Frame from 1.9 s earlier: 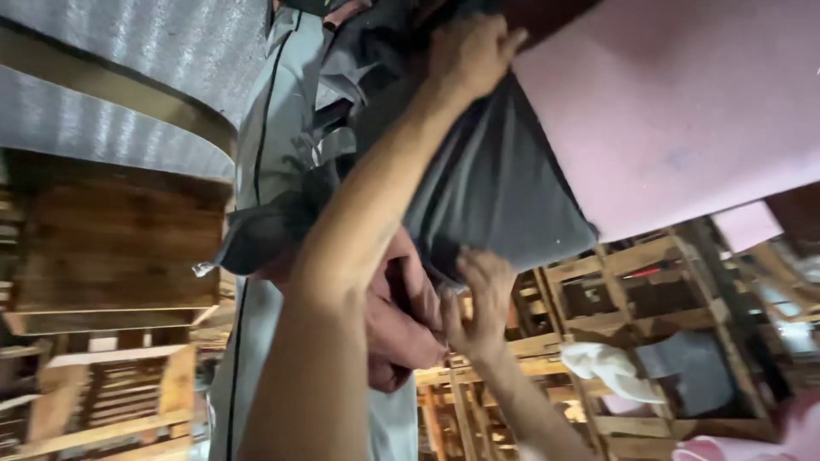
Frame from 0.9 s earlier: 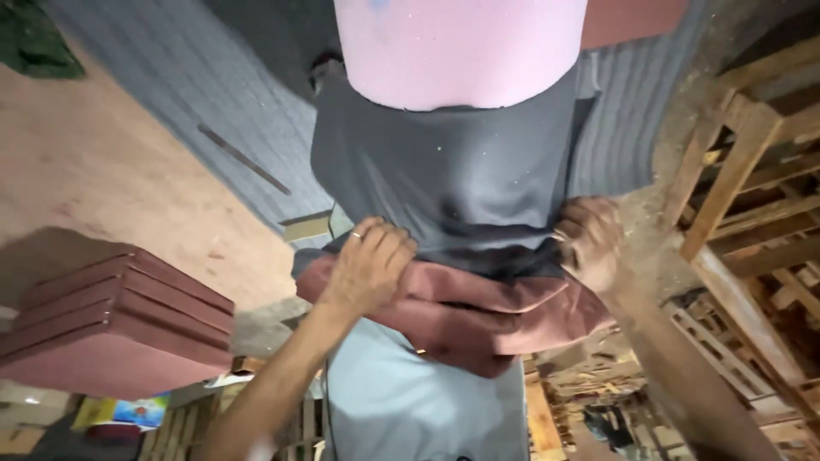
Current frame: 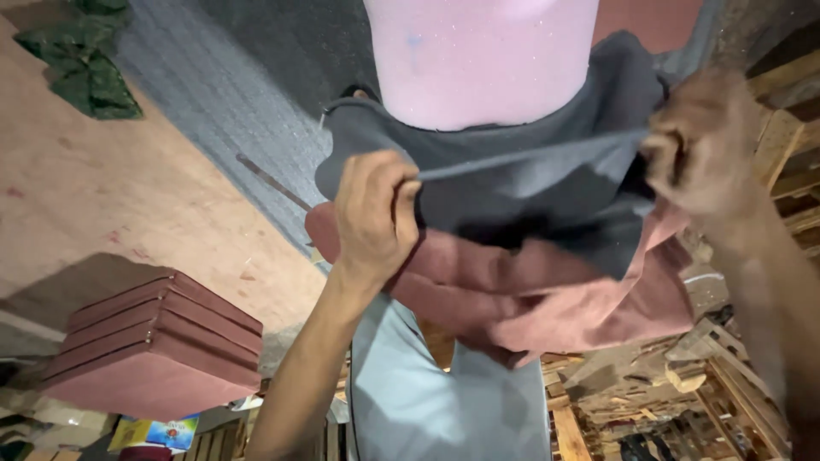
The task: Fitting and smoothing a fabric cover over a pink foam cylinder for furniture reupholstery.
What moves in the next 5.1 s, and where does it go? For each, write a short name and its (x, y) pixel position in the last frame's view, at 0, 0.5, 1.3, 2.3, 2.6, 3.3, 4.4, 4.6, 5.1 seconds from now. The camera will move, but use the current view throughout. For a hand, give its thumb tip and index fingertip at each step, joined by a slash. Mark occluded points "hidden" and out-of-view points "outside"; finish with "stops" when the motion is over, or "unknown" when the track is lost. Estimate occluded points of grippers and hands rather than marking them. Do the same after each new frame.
grey and reddish-brown fabric cover: (506, 230) (490, 175) (514, 206) (472, 137) (477, 78) (490, 53) (500, 56) (513, 59) (550, 54)
left hand: (420, 176)/(412, 172) (455, 299)/(422, 195) (491, 331)/(491, 281) (394, 35)/(378, 13) outside outside outside outside outside
right hand: (643, 132)/(663, 119) (626, 126)/(638, 101) (607, 284)/(614, 260) (606, 45)/(611, 36) outside outside outside outside outside

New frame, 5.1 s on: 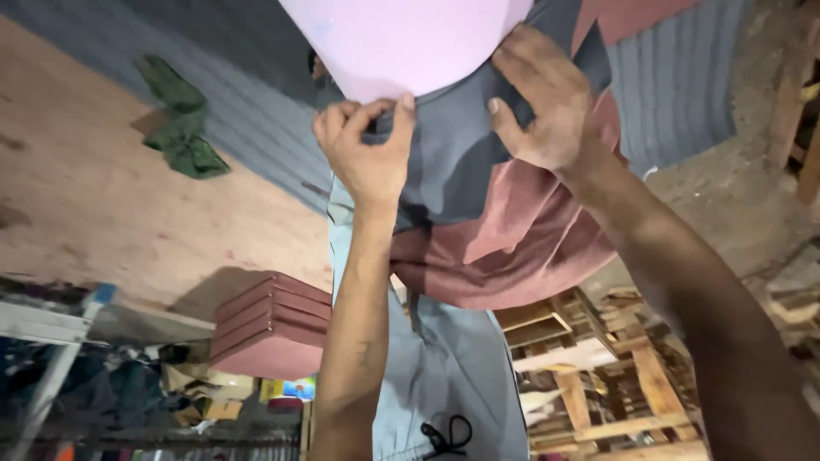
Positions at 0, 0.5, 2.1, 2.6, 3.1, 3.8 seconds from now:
grey and reddish-brown fabric cover: (487, 192) (489, 180) (437, 189) (426, 189) (421, 188) (406, 184)
left hand: (412, 101)/(392, 107) (399, 114)/(377, 103) (391, 79)/(370, 95) (373, 109)/(353, 97) (381, 114)/(353, 86) (375, 90)/(363, 90)
right hand: (493, 93)/(501, 41) (539, 36)/(533, 26) (404, 66)/(412, 48) unknown

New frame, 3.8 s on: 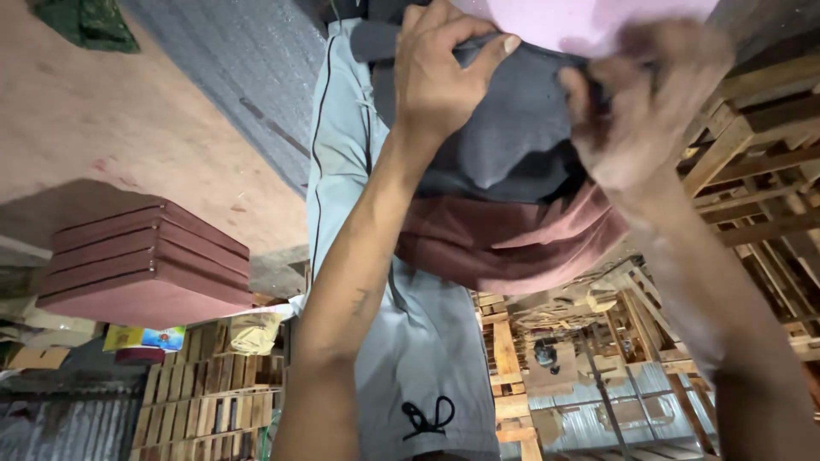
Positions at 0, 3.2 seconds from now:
grey and reddish-brown fabric cover: (512, 166) (539, 182)
left hand: (515, 43)/(492, 35) (549, 91)/outside
right hand: (563, 80)/(597, 48) (576, 139)/(617, 95)

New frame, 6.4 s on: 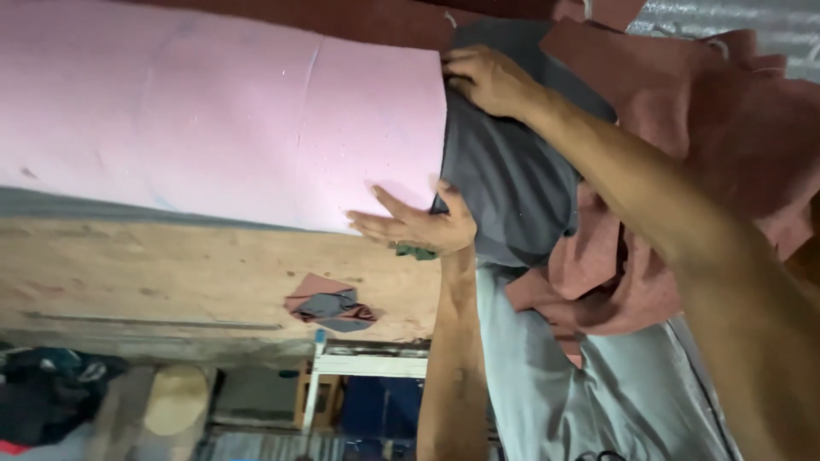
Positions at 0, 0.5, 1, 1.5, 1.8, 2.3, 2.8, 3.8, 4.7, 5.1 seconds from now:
grey and reddish-brown fabric cover: (564, 205) (557, 186) (562, 186) (586, 200) (590, 219) (574, 268) (552, 282) (557, 295) (413, 297) (375, 279)
left hand: (440, 180)/(370, 188) (436, 180)/(372, 187) (439, 177)/(376, 185) (436, 177)/(372, 186) (476, 244)/(429, 226) (595, 410)/(602, 378) (698, 456)/(717, 427) (505, 290)/(495, 290) (335, 261)/(327, 261) (313, 240)/(306, 239)
right hand: (447, 89)/(438, 76) (440, 72)/(444, 52) (460, 50)/(473, 5) (625, 292)/(657, 277) (634, 295)/(680, 281) (757, 375)/(753, 373) (581, 376)/(565, 341) (586, 216)/(570, 224) (349, 152)/(337, 163) (332, 150)/(306, 158)

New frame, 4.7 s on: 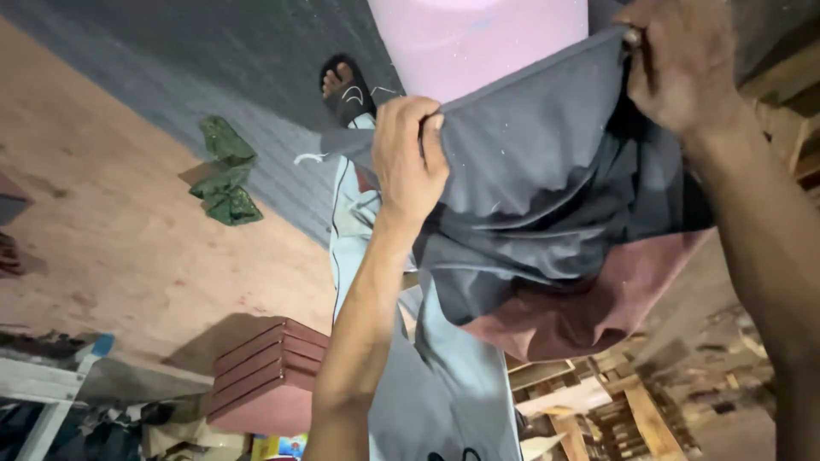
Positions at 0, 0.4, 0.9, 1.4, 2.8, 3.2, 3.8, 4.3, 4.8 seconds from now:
grey and reddish-brown fabric cover: (545, 218) (544, 171) (536, 162) (520, 165) (536, 169) (542, 157) (541, 149) (529, 141) (525, 144)
left hand: (435, 121)/(433, 112) (415, 72)/(411, 61) (462, 65)/(453, 34) (481, 58)/(466, 29) (435, 47)/(423, 45) (441, 34)/(434, 29) (478, 55)/(459, 34) (457, 46)/(455, 18) (466, 48)/(453, 31)
right hand: (633, 38)/(629, 34) (614, 19)/outside (550, 36)/(559, 11) (526, 17)/(535, 13) (582, 9)/outside unknown

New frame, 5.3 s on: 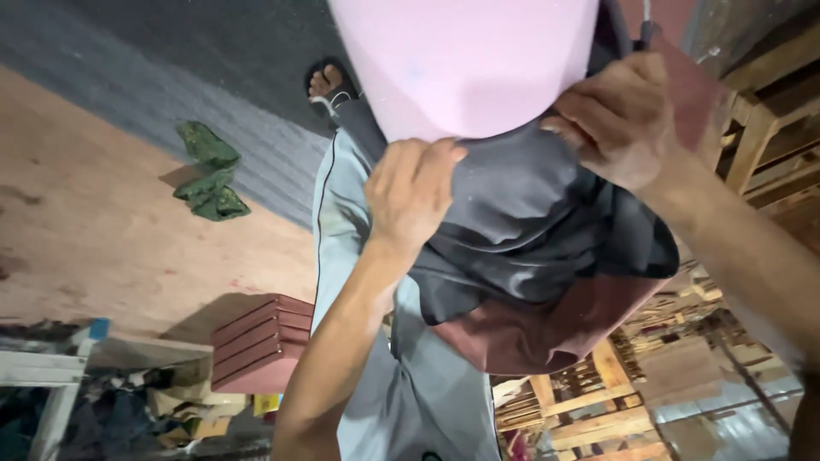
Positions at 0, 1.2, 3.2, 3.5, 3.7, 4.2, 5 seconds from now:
grey and reddish-brown fabric cover: (538, 243) (586, 220) (539, 238) (540, 237) (536, 233) (556, 229) (564, 224)
left hand: (459, 148)/(448, 142) (392, 164)/(377, 139) (399, 59)/(411, 72) (359, 40)/(381, 30) (386, 29)/(389, 23) (375, 81)/(376, 82) (433, 146)/(380, 103)
right hand: (542, 126)/(559, 107) (577, 72)/(573, 52) (620, 58)/(629, 33) (477, 181)/(475, 153) (451, 194)/(445, 159) (421, 179)/(429, 137) (581, 52)/outside

